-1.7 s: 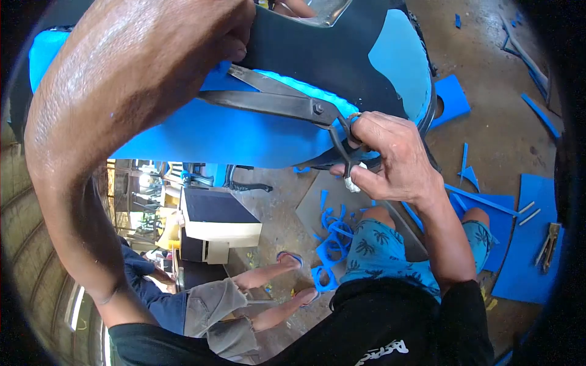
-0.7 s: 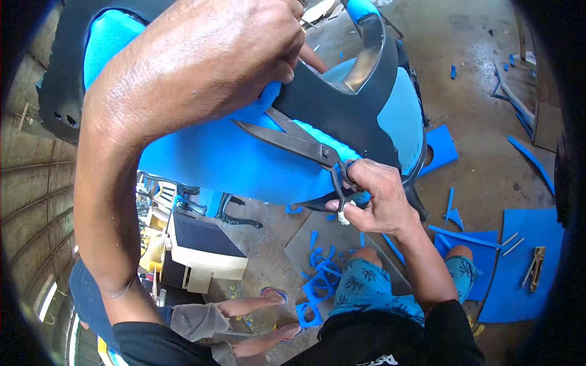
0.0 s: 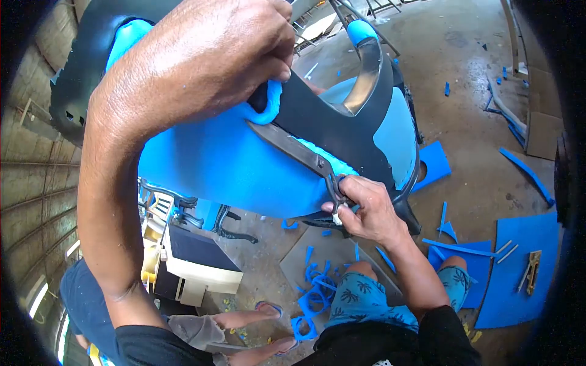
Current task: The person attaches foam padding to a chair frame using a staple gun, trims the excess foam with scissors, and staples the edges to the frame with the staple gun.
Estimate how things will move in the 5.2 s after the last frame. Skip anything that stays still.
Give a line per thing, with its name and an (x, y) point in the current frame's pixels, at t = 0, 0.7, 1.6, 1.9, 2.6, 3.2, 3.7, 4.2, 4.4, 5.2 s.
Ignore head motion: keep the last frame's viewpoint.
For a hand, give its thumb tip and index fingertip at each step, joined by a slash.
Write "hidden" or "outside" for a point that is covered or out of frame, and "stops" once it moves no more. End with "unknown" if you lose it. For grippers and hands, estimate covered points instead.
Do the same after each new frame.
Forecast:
large metal scissors: (320, 163) (306, 157) (292, 150) (306, 163) (296, 148) (280, 139) (283, 139) (282, 134) (278, 139) (272, 127)
thin blue foam strip: (271, 102) (256, 95) (226, 60) (220, 66) (198, 68) (165, 52) (157, 51) (144, 46) (154, 32) (80, 42)
left hand: (278, 71)/(263, 65) (271, 64)/(252, 53) (261, 12)/(229, 10) (230, 19)/(211, 15) (220, 7)/(200, 5) outside outside outside outside unknown
right hand: (332, 209)/(348, 202) (318, 207)/(336, 199) (297, 211)/(323, 196) (312, 217)/(337, 206) (305, 204)/(323, 199) (284, 206)/(310, 196) (291, 202)/(314, 192) (298, 196)/(313, 188) (285, 204)/(311, 193) (281, 192)/(302, 190)

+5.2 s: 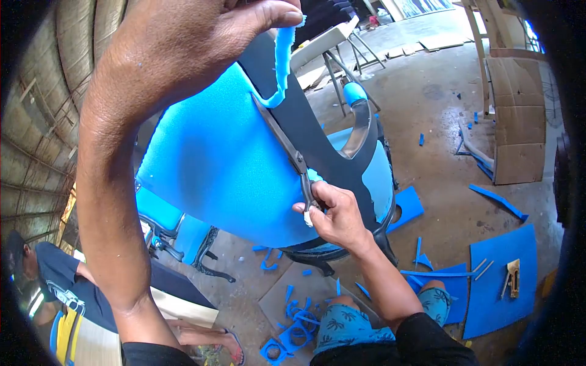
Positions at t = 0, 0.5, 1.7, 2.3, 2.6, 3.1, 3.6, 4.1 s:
large metal scissors: (299, 160) (295, 155) (292, 145) (437, 221) (465, 299) (456, 309) (454, 324) (455, 299)
thin blue foam strip: (282, 69) (275, 63) (259, 59) (356, 270) (310, 308) hidden hidden hidden
left hand: (305, 19)/(302, 21) (294, 8)/(293, 13) outside (343, 272)/(338, 267) (302, 302)/(300, 302) (302, 230)/(303, 222) (275, 177)/(285, 156) (298, 176)/(307, 166)
right hand: (301, 209)/(317, 208) (292, 206)/(314, 205) (290, 196)/(310, 197) (426, 245)/(430, 248) (453, 319)/(456, 321) (446, 329)/(452, 325) (468, 318)/(471, 314) (513, 271)/(519, 263)

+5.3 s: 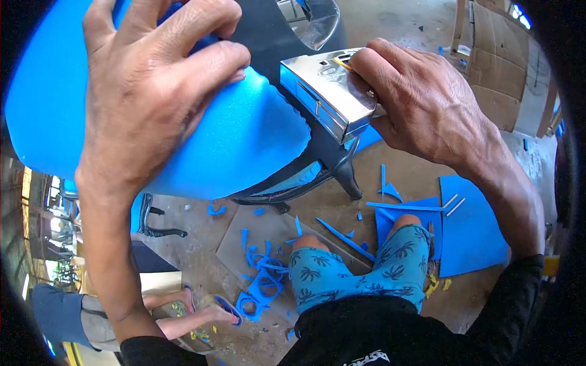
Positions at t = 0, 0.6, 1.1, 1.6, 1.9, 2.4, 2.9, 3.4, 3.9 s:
chrome staple gun: (331, 90) (313, 85) (402, 135) (386, 255) (393, 233) (370, 130) (376, 136) (359, 90) (380, 113)
left hand: (225, 72)/(231, 59) (207, 76)/(213, 51) (124, 41)/(108, 9) unknown
right hand: (371, 98)/(364, 74) (347, 81)/(355, 68) (403, 167)/(408, 155) (388, 254)/(384, 254) (387, 247)/(389, 240) (399, 159)/(396, 125) (396, 161)/(398, 131) (378, 104)/(383, 80) (399, 130)/(400, 109)

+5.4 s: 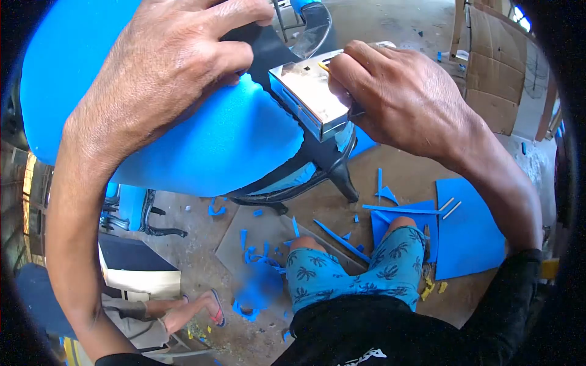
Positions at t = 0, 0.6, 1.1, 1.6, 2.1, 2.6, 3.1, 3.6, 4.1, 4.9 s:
chrome staple gun: (313, 91) (282, 88) (276, 87) (325, 110) (301, 81) (282, 81) (275, 79) (268, 76) (275, 77) (339, 97)
left hand: (235, 66)/(222, 70) (234, 75)/(240, 47) (235, 76)/(235, 53) (203, 78)/(199, 55) (206, 78)/(197, 58) (227, 45)/(205, 48) (224, 36)/(220, 34) (226, 27)/(217, 27) (230, 34)/(223, 34) (199, 50)/(185, 54)
right hand: (358, 96)/(351, 80) (320, 76)/(317, 63) (312, 57)/(325, 45) (352, 104)/(358, 89) (332, 71)/(343, 54) (322, 68)/(324, 48) (327, 68)/(314, 48) (310, 51)/(307, 37) (310, 53)/(308, 38) (373, 95)/(365, 77)

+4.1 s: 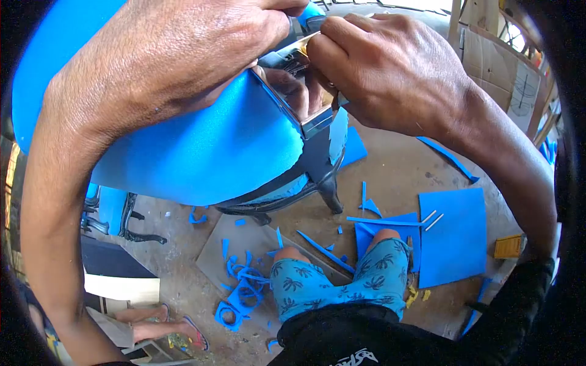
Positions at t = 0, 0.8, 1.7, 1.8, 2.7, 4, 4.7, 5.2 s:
chrome staple gun: (297, 90) (353, 116) (317, 94) (315, 93) (293, 86) (312, 69) (289, 69) (312, 69)
left hand: (268, 38)/(254, 36) (232, 49)/(212, 51) (257, 57)/(234, 52) (256, 52)/(236, 45) (253, 52)/(244, 37) (243, 46)/(223, 28) (242, 36)/(223, 24) (241, 34)/(228, 23)
right hand: (334, 71)/(336, 56) (384, 117)/(380, 99) (351, 82)/(360, 70) (348, 80)/(356, 65) (323, 63)/(331, 49) (348, 61)/(362, 47) (332, 55)/(335, 41) (354, 72)/(352, 55)

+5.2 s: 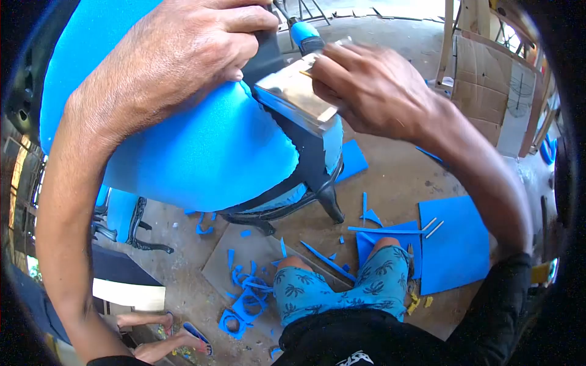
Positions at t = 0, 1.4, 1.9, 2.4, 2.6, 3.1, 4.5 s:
chrome staple gun: (298, 91) (278, 87) (275, 85) (357, 127) (360, 118) (308, 88) (319, 91)
left hand: (238, 70)/(229, 61) (234, 50)/(218, 44) (229, 44)/(216, 42) (231, 49)/(218, 48) (227, 47)/(216, 45) (218, 35)/(205, 34) (219, 38)/(210, 34)
right hand: (331, 92)/(329, 77) (317, 71)/(316, 55) (304, 62)/(303, 47) (391, 133)/(378, 113) (396, 128)/(385, 109) (351, 82)/(345, 68) (348, 93)/(348, 77)

